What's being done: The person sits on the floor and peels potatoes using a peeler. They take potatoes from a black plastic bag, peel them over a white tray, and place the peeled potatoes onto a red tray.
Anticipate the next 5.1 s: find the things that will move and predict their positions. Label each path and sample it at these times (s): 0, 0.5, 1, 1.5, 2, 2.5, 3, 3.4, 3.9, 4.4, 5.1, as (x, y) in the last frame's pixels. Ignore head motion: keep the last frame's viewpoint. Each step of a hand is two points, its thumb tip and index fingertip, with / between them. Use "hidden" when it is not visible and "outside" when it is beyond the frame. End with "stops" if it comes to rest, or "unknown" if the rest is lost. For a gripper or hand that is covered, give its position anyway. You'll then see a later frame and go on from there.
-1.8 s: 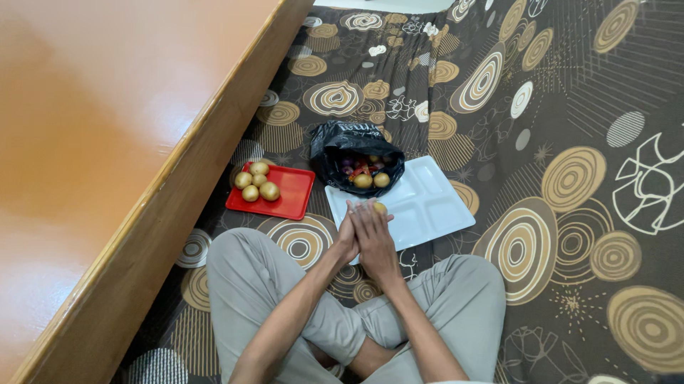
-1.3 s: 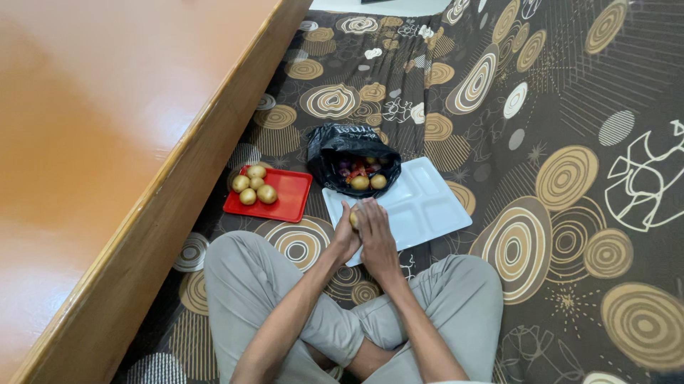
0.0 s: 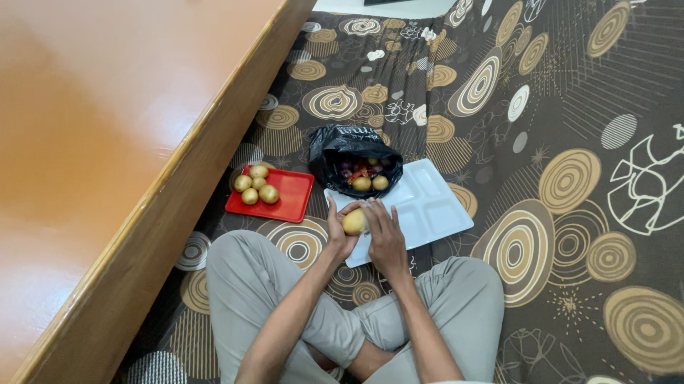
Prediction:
small grey cloth: (366, 209) (361, 211) (365, 215) (341, 221) (366, 219) (364, 218) (361, 217) (351, 221) (345, 221) (350, 218) (350, 218)
left hand: (327, 196)/(361, 199) (321, 194)/(356, 187) (309, 199)/(351, 191) (315, 197)/(359, 196) (334, 194)/(366, 192) (331, 193)/(362, 190) (325, 197)/(366, 195) (325, 198)/(371, 198) (326, 199)/(366, 206) stops
right hand: (379, 233)/(366, 204) (373, 233)/(361, 207) (380, 234)/(368, 204) (348, 249)/(335, 225) (378, 232)/(366, 208) (359, 247)/(342, 221) (364, 237)/(354, 213) (366, 240)/(343, 219) (357, 241)/(340, 218) (355, 243)/(341, 215) (363, 241)/(346, 215)

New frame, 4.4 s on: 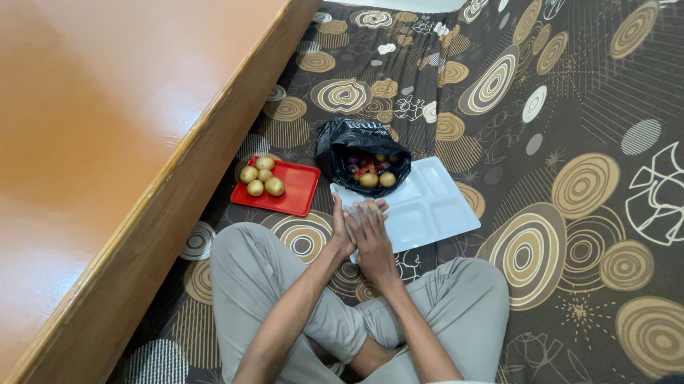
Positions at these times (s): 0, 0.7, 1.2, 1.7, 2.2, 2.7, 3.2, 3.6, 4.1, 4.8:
small grey cloth: (357, 215) (357, 215) (358, 215) (381, 207) (395, 213) (370, 213) (375, 215) (364, 223) stops
left hand: (330, 195)/(373, 199) (335, 196)/(375, 201) (329, 193)/(367, 198) (368, 205)/(381, 198) (373, 202)/(384, 204) (343, 194)/(383, 196) (341, 196)/(379, 198) (341, 195)/(384, 196) (341, 195)/(379, 198) (352, 195)/(382, 203)
right hand: (361, 241)/(348, 212) (369, 239)/(353, 211) (363, 244)/(347, 215) (383, 228)/(375, 200) (394, 231)/(399, 195) (371, 241)/(360, 211) (383, 228)/(374, 201) (374, 233)/(362, 208) (370, 244)/(362, 212) (359, 250)/(372, 203)

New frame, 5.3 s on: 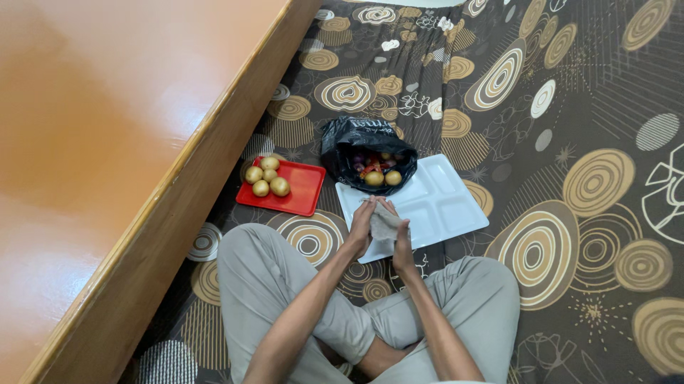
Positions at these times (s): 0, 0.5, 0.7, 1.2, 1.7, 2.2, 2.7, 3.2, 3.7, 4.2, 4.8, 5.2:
large yellow potato: (386, 218) hidden hidden hidden hidden hidden hidden (408, 220) (390, 221) (390, 218) (389, 215) (389, 212)
small grey cloth: (383, 222) (375, 219) (377, 219) (378, 220) (377, 218) (367, 221) (378, 225) (420, 222) (414, 208) (376, 219) (374, 221) (368, 226)
left hand: (371, 197)/(385, 199) (365, 197)/(390, 201) (360, 196)/(396, 203) (350, 197)/(391, 197) (344, 199)/(383, 197) (345, 200)/(384, 199) (363, 200)/(402, 203) (405, 226)/(407, 210) (384, 209)/(398, 209) (351, 195)/(393, 202) stops
right hand: (407, 218)/(386, 201) (370, 222)/(376, 202) (372, 223)/(375, 210) (366, 231)/(365, 213) (365, 233)/(363, 213) (365, 230)/(364, 213) (377, 224)/(380, 215) (441, 209)/(423, 209) (426, 206)/(416, 194) (367, 227)/(369, 210) (379, 227)/(380, 206) (367, 235)/(366, 213)

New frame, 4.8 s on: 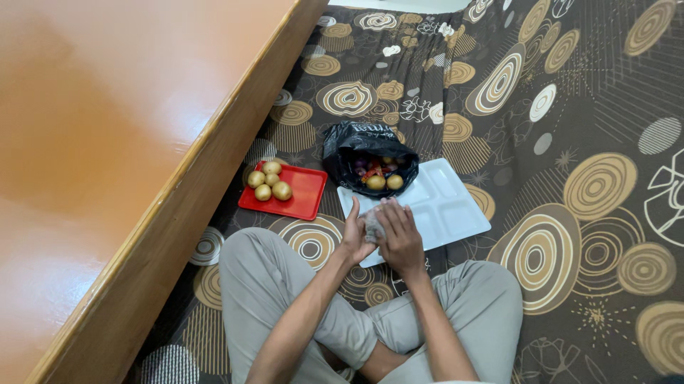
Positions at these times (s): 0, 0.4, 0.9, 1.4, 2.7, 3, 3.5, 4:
large yellow potato: (389, 216) (389, 214) (384, 217) (380, 220) hidden (375, 227) (371, 223) (369, 223)
small grey cloth: (374, 223) (367, 227) (369, 229) (393, 217) (382, 225) (373, 227) stops
left hand: (352, 196)/(390, 204) (350, 198)/(389, 203) (354, 196)/(391, 200) (374, 203)/(391, 201) (369, 204)/(394, 212) (360, 203)/(387, 209) (353, 198)/(386, 199) (342, 196)/(382, 196)
right hand: (379, 229)/(379, 208) (367, 237)/(366, 215) (370, 236)/(368, 216) (397, 222)/(399, 206) (378, 225)/(384, 209) (372, 226)/(373, 213) (376, 225)/(375, 207) (375, 227)/(376, 207)

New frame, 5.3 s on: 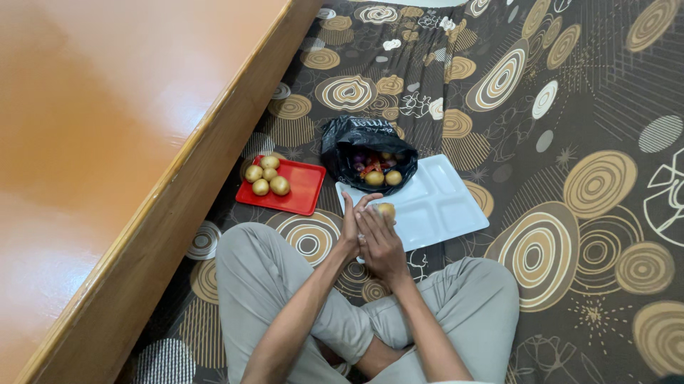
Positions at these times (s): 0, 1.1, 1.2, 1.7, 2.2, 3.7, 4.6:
large yellow potato: (384, 213) (369, 220) (370, 218) (367, 219) (369, 221) (374, 223) hidden
small grey cloth: (364, 227) (373, 223) (378, 231) (375, 233) (374, 230) (377, 232) (370, 246)
right hand: (362, 234)/(359, 213) (374, 227)/(371, 205) (386, 220)/(387, 199) (383, 222)/(380, 202) (375, 225)/(373, 204) (372, 232)/(387, 203) (366, 234)/(369, 206)

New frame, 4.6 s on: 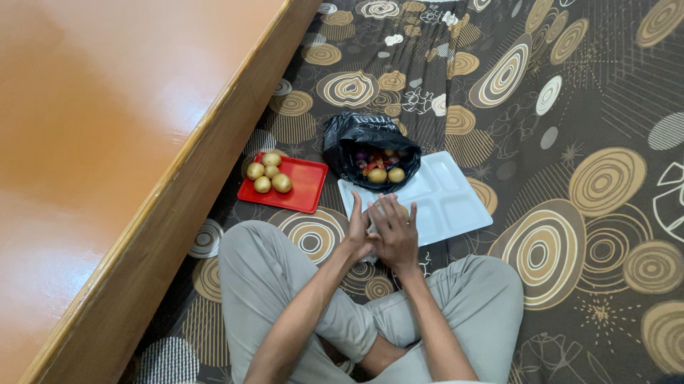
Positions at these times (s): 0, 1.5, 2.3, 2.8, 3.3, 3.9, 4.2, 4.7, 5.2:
large yellow potato: hidden (382, 208) (380, 212) (379, 214) (381, 220) (387, 218) stops
small grey cloth: (372, 243) (386, 229) (380, 235) (376, 238) (376, 241) (384, 241) stops
left hand: (350, 193)/(387, 201) (356, 191)/(394, 191) (361, 199)/(399, 198) (359, 198)/(397, 204) (361, 199)/(389, 204) (365, 194)/(400, 201) (372, 200)/(399, 216) (373, 203)/(391, 206) (368, 201)/(400, 205)
right hand: (367, 232)/(370, 203) (397, 212)/(403, 190) (371, 225)/(371, 199) (381, 217)/(384, 194) (385, 214)/(387, 192) (406, 208)/(406, 186) (387, 214)/(388, 187) (384, 216)/(391, 184) (386, 214)/(394, 181)

